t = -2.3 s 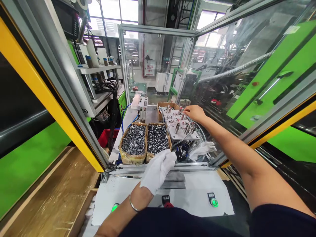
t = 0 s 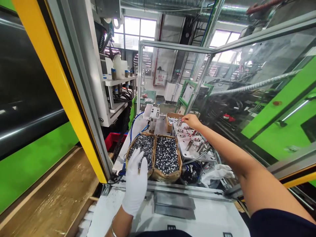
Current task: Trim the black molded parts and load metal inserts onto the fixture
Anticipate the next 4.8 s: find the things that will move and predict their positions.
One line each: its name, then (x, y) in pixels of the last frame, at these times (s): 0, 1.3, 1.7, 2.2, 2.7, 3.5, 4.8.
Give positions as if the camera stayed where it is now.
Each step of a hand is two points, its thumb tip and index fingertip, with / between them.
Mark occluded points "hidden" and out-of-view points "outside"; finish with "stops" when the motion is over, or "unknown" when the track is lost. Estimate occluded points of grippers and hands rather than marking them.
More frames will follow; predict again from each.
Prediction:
handful of small metal inserts: hidden hidden hidden hidden (155, 156) (148, 156) (166, 159)
left hand: (144, 160)/(144, 153) (146, 166)/(145, 157) (150, 165)/(151, 157) (147, 159)/(150, 152) (154, 148)/(156, 145) (148, 152)/(147, 144) (168, 154)/(168, 148)
right hand: (184, 120)/(181, 120) (183, 133)/(179, 129) (166, 166)/(161, 161) (168, 162)/(164, 161) (164, 147)/(161, 148) (160, 153)/(160, 152) (182, 126)/(178, 128)

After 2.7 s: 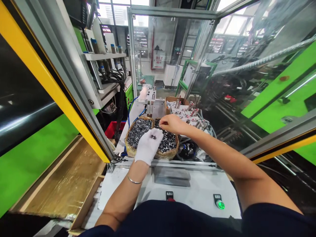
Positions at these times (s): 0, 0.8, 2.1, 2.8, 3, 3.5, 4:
handful of small metal inserts: (153, 137) (146, 138) (164, 139) (162, 138) (162, 135) stops
left hand: (152, 130)/(154, 127) (146, 134)/(145, 127) (166, 134)/(165, 129) (163, 126)/(166, 128) (160, 123)/(165, 128) (162, 127)/(162, 125) (160, 120)/(166, 130)
right hand: (161, 128)/(159, 130) (159, 134)/(159, 134) (179, 108)/(176, 110) (180, 111)/(177, 109) (166, 124)/(165, 123) (185, 107)/(184, 108) (176, 109)/(175, 108)

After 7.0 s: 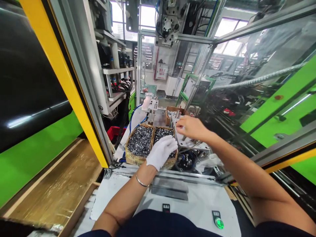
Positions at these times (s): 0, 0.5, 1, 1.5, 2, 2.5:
left hand: (172, 139)/(170, 137) (167, 139)/(170, 138) (167, 139)/(169, 138) (167, 139)/(169, 138) (169, 133)/(169, 139) (170, 134)/(170, 136)
right hand: (178, 128)/(178, 129) (194, 130)/(193, 132) (192, 130)/(193, 132) (190, 129)/(193, 131) (181, 128)/(181, 130) (178, 130)/(178, 132)

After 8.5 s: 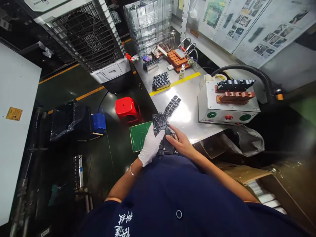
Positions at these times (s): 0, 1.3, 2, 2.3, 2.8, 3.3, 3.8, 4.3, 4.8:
black molded plastic part: (163, 134) (176, 142) (172, 142) (173, 142) (171, 142) stops
slim trimming knife: hidden (195, 125) (192, 136) stops
left hand: (160, 129)/(159, 121) (173, 141)/(168, 129) (169, 138)/(165, 127) (169, 139)/(164, 128) (168, 137)/(165, 126) stops

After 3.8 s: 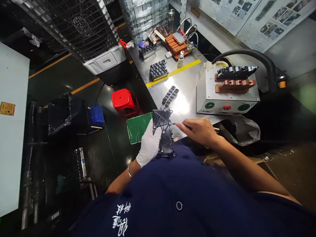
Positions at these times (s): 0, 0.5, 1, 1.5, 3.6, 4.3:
black molded plastic part: (163, 132) (163, 132) (163, 133) (157, 132) (287, 185) (293, 153)
slim trimming knife: (183, 125) (183, 123) (183, 125) (179, 125) (302, 204) outside
black molded plastic part: hidden hidden hidden hidden outside (263, 81)
left hand: (160, 127)/(157, 116) (160, 127)/(157, 115) (159, 128)/(157, 117) (154, 127)/(153, 117) outside (275, 77)/(266, 77)
right hand: (177, 124)/(189, 132) (177, 123)/(188, 128) (177, 125)/(190, 132) (173, 125)/(177, 132) (300, 192)/(288, 192) (312, 157)/(301, 161)

